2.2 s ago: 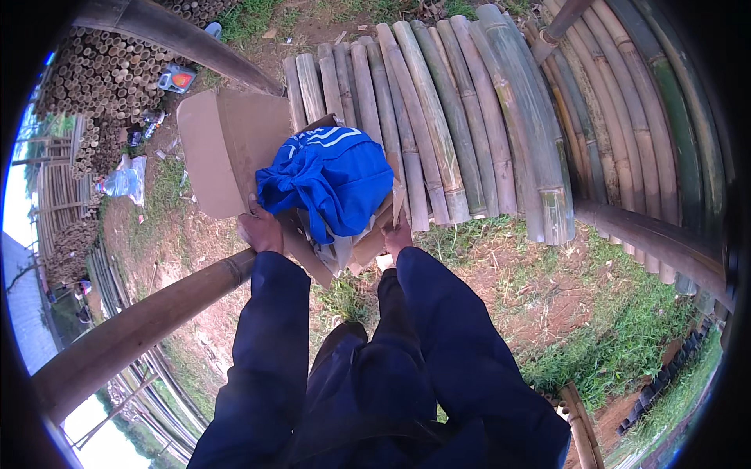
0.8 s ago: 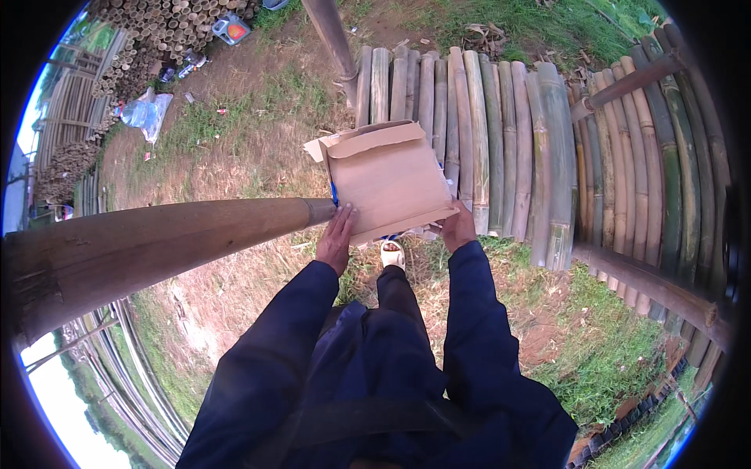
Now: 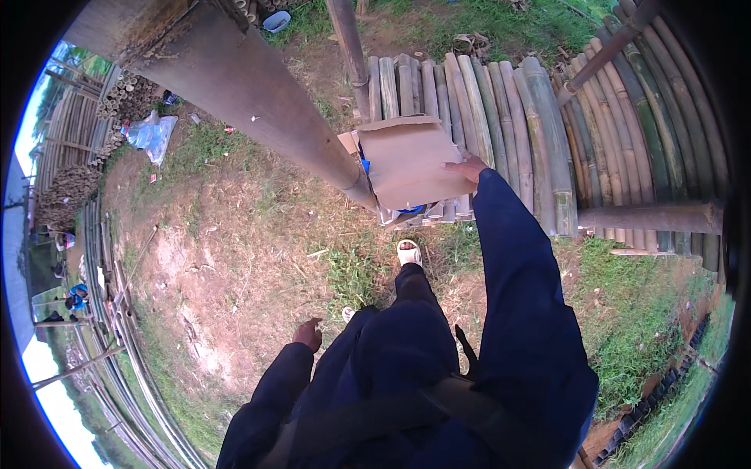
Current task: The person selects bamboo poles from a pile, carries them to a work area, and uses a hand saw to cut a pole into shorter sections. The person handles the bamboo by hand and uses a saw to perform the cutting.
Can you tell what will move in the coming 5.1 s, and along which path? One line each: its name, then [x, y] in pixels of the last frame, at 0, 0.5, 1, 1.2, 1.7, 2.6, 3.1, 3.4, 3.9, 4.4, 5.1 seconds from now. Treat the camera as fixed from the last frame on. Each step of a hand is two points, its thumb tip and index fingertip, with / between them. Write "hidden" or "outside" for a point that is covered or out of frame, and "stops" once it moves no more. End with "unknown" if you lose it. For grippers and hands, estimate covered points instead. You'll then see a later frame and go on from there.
left hand: [319, 331]/[320, 319] [334, 323]/[335, 317] [304, 363]/[305, 361] [295, 354]/[296, 354] [253, 334]/[258, 334] [177, 309]/[182, 311] [151, 285]/[154, 285] [132, 248]/[135, 248] [122, 239]/[126, 238] [111, 248]/[113, 248] [107, 250]/[110, 252]
right hand: [442, 167]/[457, 156] [468, 153]/[474, 160] [383, 271]/[387, 274] [349, 286]/[359, 285] [273, 244]/[282, 240] [175, 245]/[181, 242] [151, 220]/[159, 218] [130, 172]/[136, 169] [134, 183]/[139, 179] [111, 195]/[117, 192] [92, 205]/[96, 204]

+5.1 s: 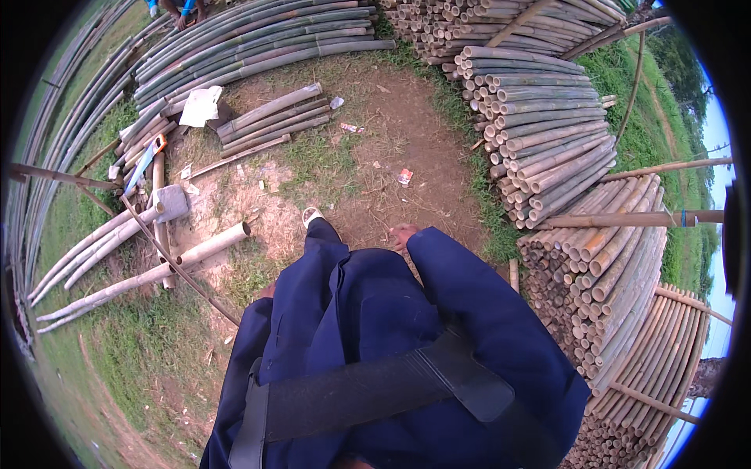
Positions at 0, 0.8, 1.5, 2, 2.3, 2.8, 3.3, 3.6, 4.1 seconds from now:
left hand: [276, 285]/[273, 287] [263, 214]/[266, 220] [225, 156]/[226, 165] [215, 136]/[214, 149] [209, 144]/[211, 152] [211, 146]/[217, 154] stops
right hand: [388, 230]/[389, 232] [367, 135]/[373, 141] [333, 92]/[341, 96] [326, 87]/[331, 92] [337, 96]/[341, 102] [333, 96]/[340, 111] stops

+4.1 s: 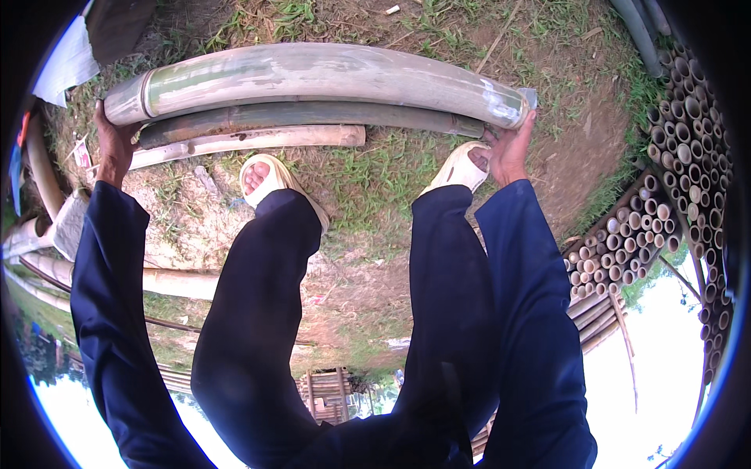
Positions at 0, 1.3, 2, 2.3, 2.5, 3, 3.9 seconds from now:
bundle of short bamboo poles: [319, 84] [314, 94] [360, 393] [439, 447] [438, 457] [384, 439] [330, 437]
left hand: [98, 103]/[125, 98] [109, 106]/[136, 102] [141, 422]/[161, 367] outside/[284, 456] outside/[324, 440] [386, 441]/[382, 420] [386, 434]/[383, 422]
right hand: [537, 111]/[504, 105] [540, 97]/[505, 98] [715, 286]/[677, 226] unknown

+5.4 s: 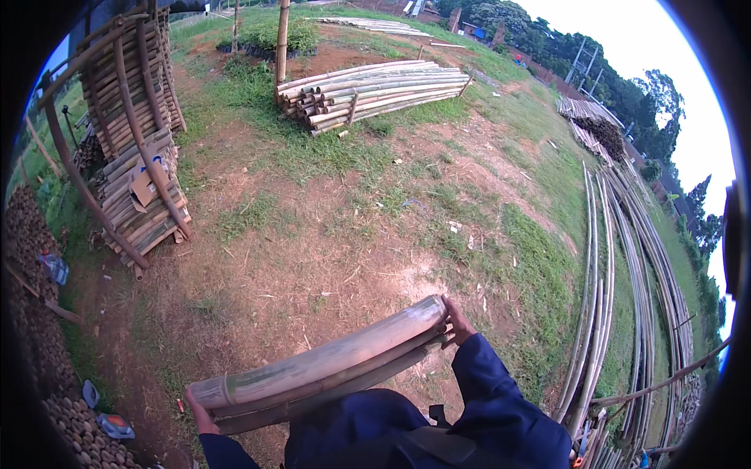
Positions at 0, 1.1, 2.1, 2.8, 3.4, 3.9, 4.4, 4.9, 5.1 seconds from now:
bundle of short bamboo poles: [326, 372] [270, 165] [224, 111] [183, 120] [144, 157] [133, 163] [133, 170] [138, 159] [138, 159]
left hand: [185, 388]/[198, 383] [196, 170]/[203, 184] [177, 122]/[177, 138] [143, 133]/[147, 144] [112, 175]/[117, 183] [100, 189]/[105, 194] [101, 198]/[102, 210] [115, 173]/[107, 180] [129, 162]/[122, 170]
right hand: [447, 297]/[440, 306] [372, 144]/[372, 165] [293, 83]/[300, 97] [235, 93]/[242, 106] [190, 122]/[196, 137] [173, 134]/[177, 148] [172, 138]/[176, 152] [175, 142]/[183, 148] [179, 138]/[184, 142]

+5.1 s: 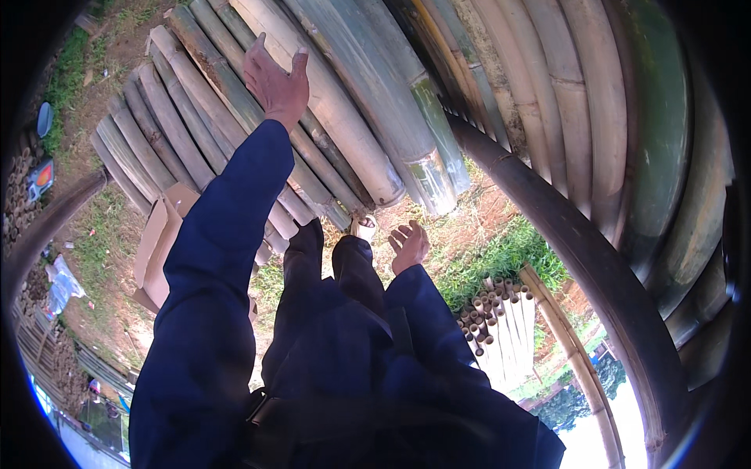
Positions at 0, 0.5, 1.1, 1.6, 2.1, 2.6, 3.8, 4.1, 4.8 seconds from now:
thick grey-green bamboo pole: [375, 80] [368, 70] [337, 87] [281, 119] [287, 127] stops
left hand: [308, 53]/[263, 37] [350, 172]/[327, 162] [335, 198]/[315, 191] [331, 219]/[319, 214] [323, 229]/[316, 223] [319, 247]/[313, 246] [349, 313]/[337, 312] [341, 325]/[337, 321] [338, 350]/[337, 344]
right hand: [419, 219]/[411, 220] [451, 195]/[443, 192] [389, 223]/[393, 221] [361, 231]/[358, 230] [406, 208]/[400, 210] [424, 174]/[418, 173] [398, 185]/[390, 191] [384, 182]/[367, 193] [365, 270]/[383, 256]

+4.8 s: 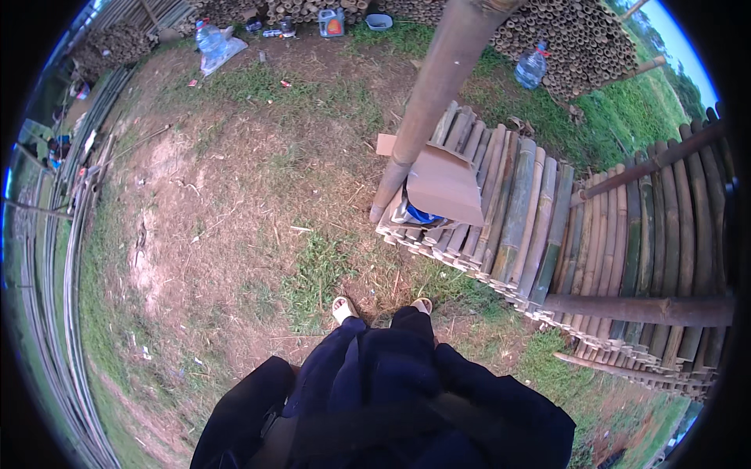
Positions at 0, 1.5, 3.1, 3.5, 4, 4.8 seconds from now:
left hand: [314, 364]/[312, 362] [215, 259]/[219, 262] [138, 144]/[142, 150] [131, 128]/[135, 133] [137, 103]/[138, 108] [118, 103]/[120, 105]
right hand: [421, 331]/[433, 339] [245, 163]/[250, 157] [187, 93]/[190, 94] [180, 86]/[184, 87] [174, 50]/[175, 51] [148, 66]/[154, 64]

